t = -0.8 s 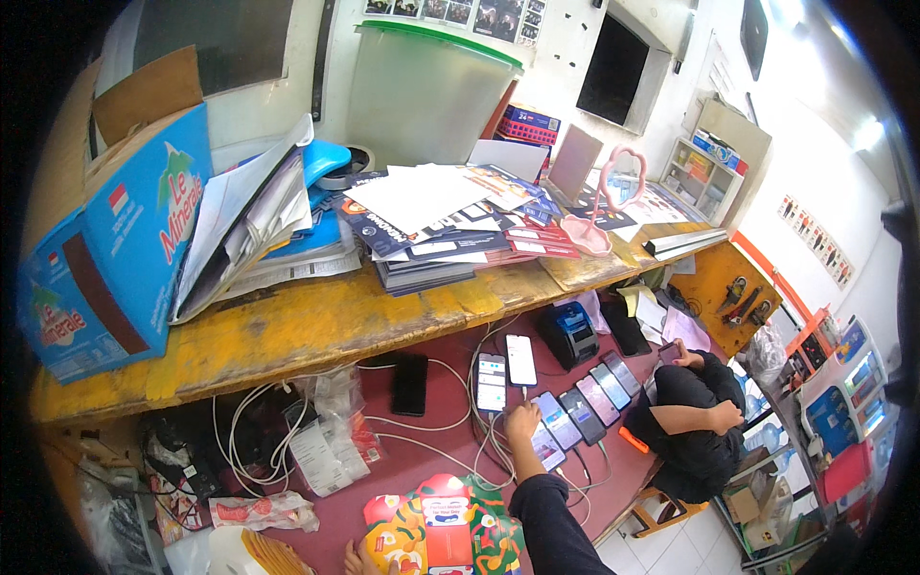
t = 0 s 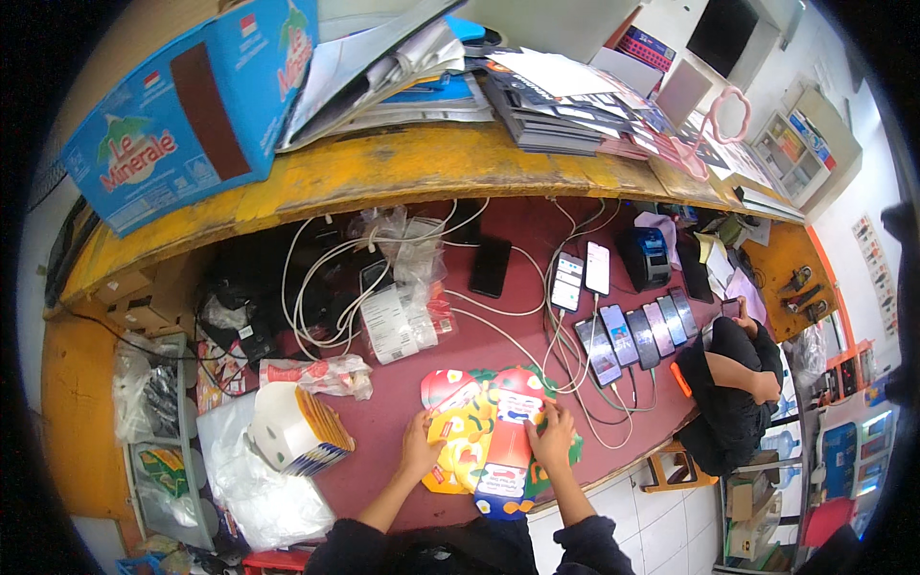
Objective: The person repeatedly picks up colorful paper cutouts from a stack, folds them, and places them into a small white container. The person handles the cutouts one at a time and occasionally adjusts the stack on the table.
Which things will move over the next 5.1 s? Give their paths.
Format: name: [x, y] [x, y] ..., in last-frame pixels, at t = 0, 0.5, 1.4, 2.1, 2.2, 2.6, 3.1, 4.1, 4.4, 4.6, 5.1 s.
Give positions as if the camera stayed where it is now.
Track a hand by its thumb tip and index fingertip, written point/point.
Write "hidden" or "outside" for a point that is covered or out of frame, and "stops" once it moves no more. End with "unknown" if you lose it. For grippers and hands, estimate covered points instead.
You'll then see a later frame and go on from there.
bunch of colorful paper cutouts: [499, 438] [499, 449] [492, 443] [474, 433] [474, 434] [483, 431] [484, 432] [485, 435] [486, 434] [486, 433] [511, 415]
left hand: [443, 443]/[430, 415] [441, 453]/[435, 447] [445, 394]/[433, 375] [431, 428]/[415, 408] [433, 436]/[414, 417] [443, 435]/[419, 417] [444, 436]/[422, 418] [444, 435]/[423, 415] [445, 437]/[422, 418] [443, 436]/[422, 417] [444, 426]/[430, 401]
right hand: [526, 425]/[548, 402] [538, 444]/[569, 431] [535, 455]/[554, 458] [493, 389]/[502, 370] [509, 374]/[519, 361] [554, 384]/[552, 377] [545, 393]/[558, 380] [544, 402]/[553, 384] [541, 400]/[551, 385] [542, 395]/[550, 383] [589, 415]/[597, 405]

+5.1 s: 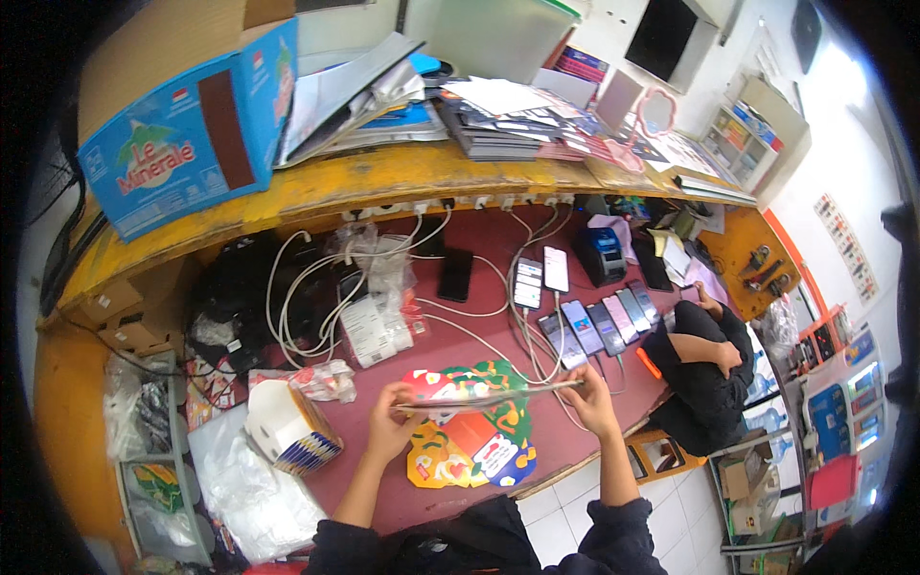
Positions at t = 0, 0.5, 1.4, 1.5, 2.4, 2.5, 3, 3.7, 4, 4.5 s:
bunch of colorful paper cutouts: [486, 398] [480, 397] [485, 389] [484, 385] [469, 400] [473, 403] [486, 404] [487, 414] [493, 436] [460, 455]
left hand: [426, 416]/[411, 392] [441, 413]/[410, 379] [445, 407]/[403, 369] [440, 399]/[408, 365] [446, 393]/[432, 369] [454, 389]/[440, 370] [448, 397]/[441, 383] [454, 437]/[446, 403] [440, 413]/[433, 399] [425, 437]/[421, 412]
right hand: [559, 391]/[565, 381] [542, 393]/[556, 375] [532, 394]/[546, 380] [532, 392]/[548, 378] [472, 396]/[485, 358] [478, 400]/[492, 375] [552, 398]/[590, 387] [523, 437]/[518, 423] [549, 399]/[566, 372] [510, 440]/[522, 408]

